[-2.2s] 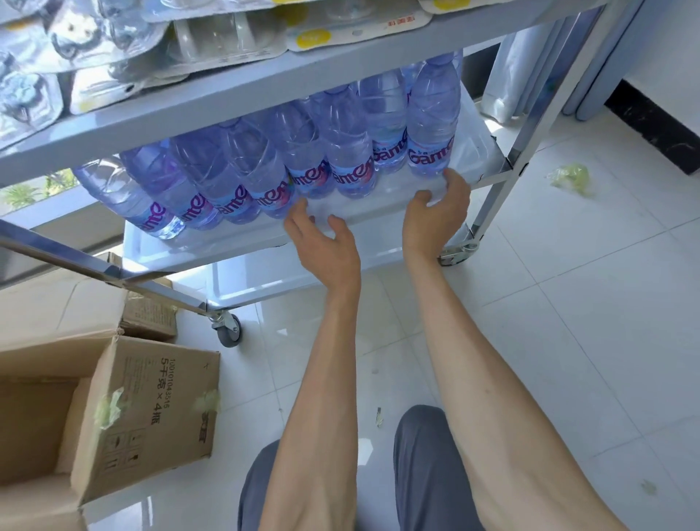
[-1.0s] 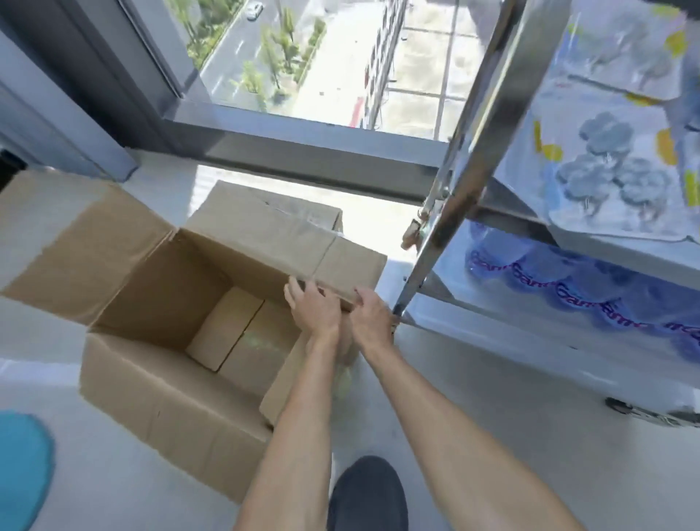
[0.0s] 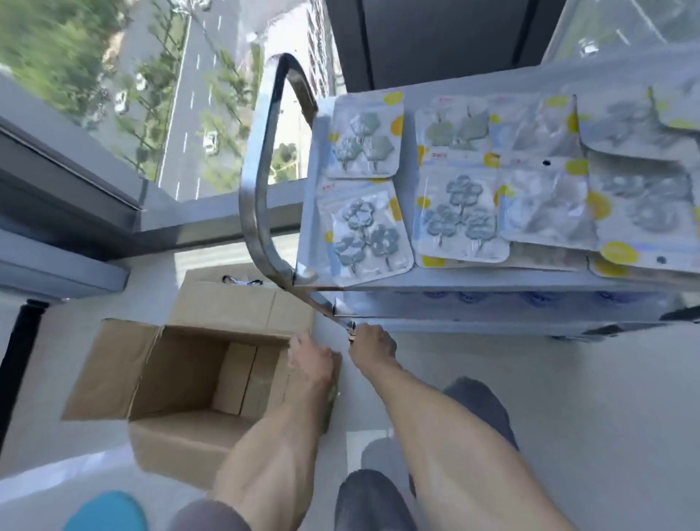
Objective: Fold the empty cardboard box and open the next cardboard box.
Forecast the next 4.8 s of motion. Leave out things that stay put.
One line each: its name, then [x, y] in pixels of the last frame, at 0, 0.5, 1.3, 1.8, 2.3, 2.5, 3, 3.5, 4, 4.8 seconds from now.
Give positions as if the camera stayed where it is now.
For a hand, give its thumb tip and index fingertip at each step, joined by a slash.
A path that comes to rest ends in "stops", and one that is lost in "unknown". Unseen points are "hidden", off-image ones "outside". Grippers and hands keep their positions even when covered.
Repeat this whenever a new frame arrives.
large brown cardboard box with Chinese print: [213, 378] [213, 378] [213, 378] [213, 378] [213, 378] [227, 382] [228, 382] [223, 385] [229, 384] [211, 383]
left hand: [317, 348]/[306, 337] [226, 516]/[209, 495] outside [199, 498]/[202, 488] [215, 439]/[220, 431] [231, 444]/[235, 440] [247, 450]/[246, 450] [227, 445]/[226, 439] [279, 466]/[267, 459] [254, 474]/[250, 459]
right hand: [358, 341]/[358, 338] [305, 487]/[312, 453] [242, 498]/[247, 459] [244, 434]/[250, 421] [251, 410]/[256, 402] [275, 417]/[280, 409] [282, 425]/[278, 412] [271, 442]/[270, 434] [268, 423]/[273, 417] [223, 417]/[229, 408]

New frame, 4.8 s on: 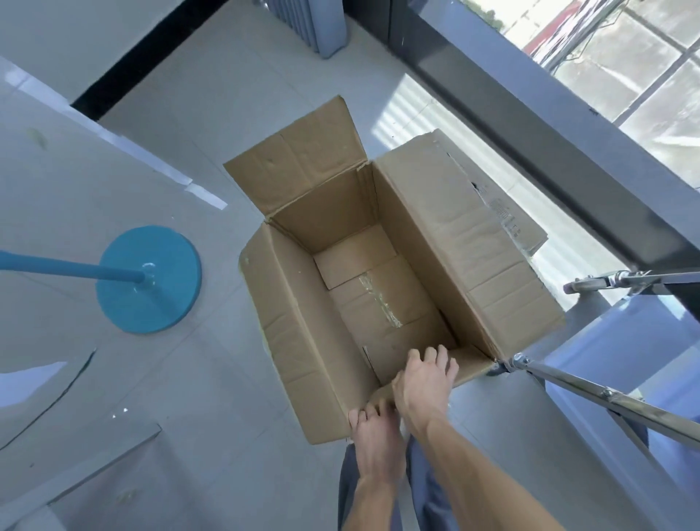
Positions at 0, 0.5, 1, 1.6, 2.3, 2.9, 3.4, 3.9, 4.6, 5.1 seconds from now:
large brown cardboard box with Chinese print: [372, 279] [301, 234] [291, 228] [318, 279] [325, 285] [256, 290] [252, 259] [259, 315] [337, 339] [328, 332]
left hand: [393, 454]/[399, 437] [326, 350]/[326, 355] [235, 321]/[253, 316] [238, 316]/[210, 282] [251, 206]/[257, 236] [95, 240]/[145, 265] [162, 390]/[196, 390] [218, 399]/[181, 388] [264, 380]/[237, 386] [283, 360]/[265, 370]
right hand: [406, 371]/[410, 361] [340, 307]/[335, 272] [356, 260]/[377, 231] [340, 314]/[354, 305] [364, 254]/[399, 277] [322, 242]/[328, 256] [327, 324]/[336, 301] [287, 326]/[326, 331] [331, 375]/[379, 348] [346, 373]/[372, 340]

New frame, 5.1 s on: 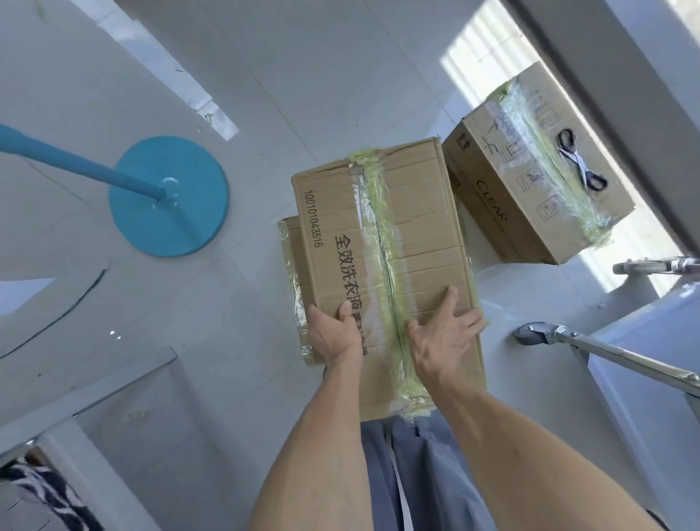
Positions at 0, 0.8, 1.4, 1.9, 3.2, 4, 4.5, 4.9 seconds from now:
large brown cardboard box with Chinese print: [385, 279] [335, 218] [341, 208] [339, 186] [339, 186] [330, 218] stops
black-handled scissors: [580, 162] [580, 162] [580, 162] [580, 162] [497, 113] [282, 110] [273, 114] [287, 137]
left hand: [343, 302]/[319, 310] [305, 298]/[283, 270] [405, 207]/[402, 176] [528, 168]/[539, 146] [436, 129]/[424, 97] [284, 206]/[259, 186] [286, 219]/[255, 184] [286, 216]/[257, 184]
right hand: [412, 324]/[448, 293] [366, 277]/[366, 258] [468, 245]/[494, 211] [566, 209]/[591, 193] [486, 138]/[490, 143] [308, 152]/[299, 134] [298, 149]/[292, 137] [307, 165]/[305, 158]

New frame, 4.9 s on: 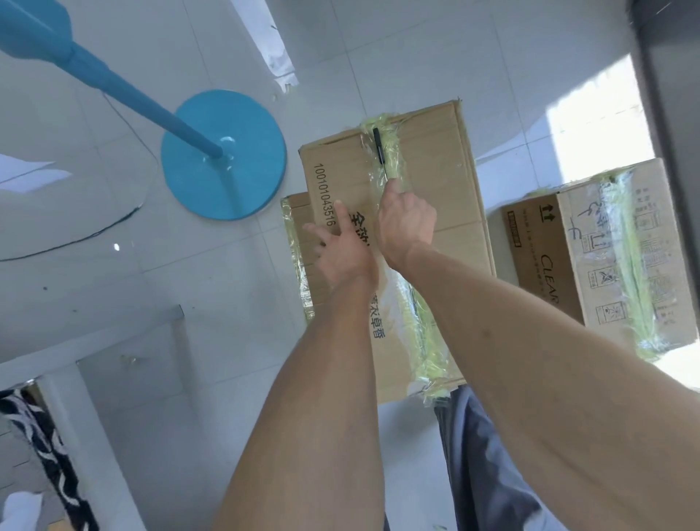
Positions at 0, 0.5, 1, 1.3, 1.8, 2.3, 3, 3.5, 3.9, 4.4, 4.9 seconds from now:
large brown cardboard box with Chinese print: [394, 252] [396, 252] [406, 254] [406, 254] [411, 258] [410, 256] [413, 262] [420, 273] [423, 277] [423, 283] [421, 284]
black-handled scissors: [383, 162] [395, 226] [410, 266] [414, 295] [426, 333] [420, 301] [421, 327] [430, 357] [435, 398] [436, 407] [438, 418]
left hand: [352, 241]/[334, 200] [359, 261]/[331, 219] [379, 332]/[357, 280] [372, 323]/[357, 280] [391, 364]/[359, 324] [376, 423]/[363, 365] [380, 382]/[368, 356] [385, 381]/[371, 354] [392, 389]/[364, 356] [398, 391]/[353, 364] [399, 397]/[355, 367]
right hand: [396, 203]/[396, 194] [404, 261]/[408, 254] [416, 310]/[426, 282] [422, 340]/[431, 316] [430, 376]/[436, 362] [433, 352]/[430, 339] [432, 370]/[429, 352] [435, 408]/[435, 391] [440, 446]/[436, 432] [454, 477]/[435, 468] [447, 476]/[437, 467]

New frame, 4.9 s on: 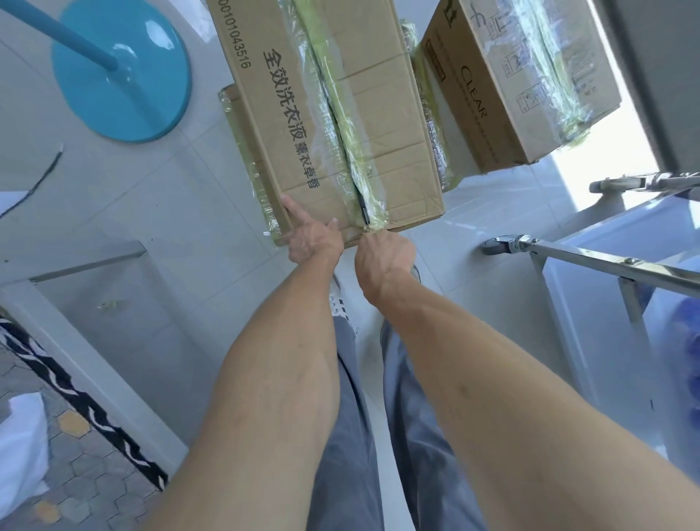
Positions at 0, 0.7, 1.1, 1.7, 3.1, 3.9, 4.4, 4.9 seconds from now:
large brown cardboard box with Chinese print: [326, 104] [329, 84] [333, 92] [334, 99] [346, 98] [351, 103] stops
black-handled scissors: [365, 217] [413, 187] [425, 211] [403, 219] [364, 234] [359, 239] [361, 234] [351, 257]
left hand: [331, 218]/[278, 197] [358, 196]/[364, 212] [407, 230]/[406, 233] [373, 221]/[379, 219] [358, 168]/[412, 135] [363, 168]/[391, 134] [364, 168]/[387, 134] [367, 165]/[365, 138]
right hand: [380, 258]/[371, 256] [404, 229]/[397, 225] [417, 230]/[433, 216] [406, 246]/[419, 226] [346, 246]/[362, 250] [340, 259]/[357, 254] [348, 253]/[356, 248] [334, 261]/[345, 270]

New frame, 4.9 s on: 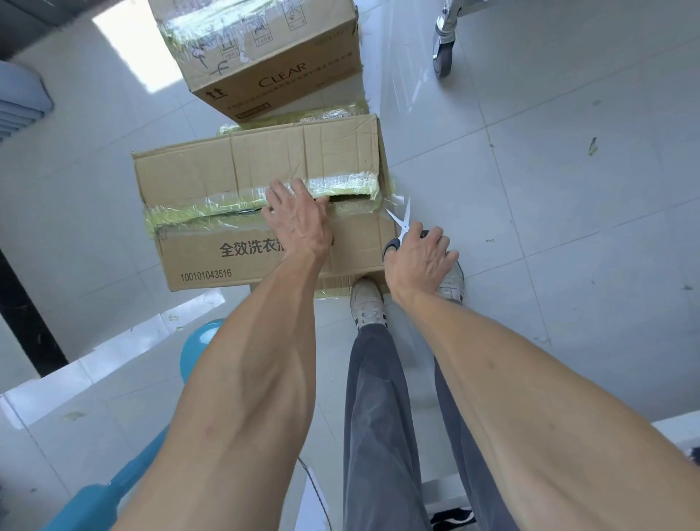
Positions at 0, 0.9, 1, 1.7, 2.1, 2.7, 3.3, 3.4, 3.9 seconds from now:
large brown cardboard box with Chinese print: [268, 205] [272, 210] [269, 211] [267, 212] [271, 212] [270, 210] [265, 219] stops
black-handled scissors: [404, 228] [416, 248] [411, 248] [410, 239] [431, 241] [416, 246] [403, 237] [404, 237] [383, 229]
left hand: [321, 195]/[297, 192] [312, 227]/[313, 220] [311, 230]/[310, 221] [323, 250]/[324, 244] [397, 238]/[376, 255] [340, 225]/[329, 212] [333, 214]/[327, 225] [332, 211]/[327, 221] [324, 223]/[328, 224]
right hand: [403, 246]/[415, 236] [419, 271]/[430, 259] [412, 269]/[424, 258] [415, 264]/[420, 255] [441, 269]/[443, 252] [424, 269]/[427, 254] [404, 256]/[414, 238] [398, 251]/[412, 238] [379, 242]/[394, 243]

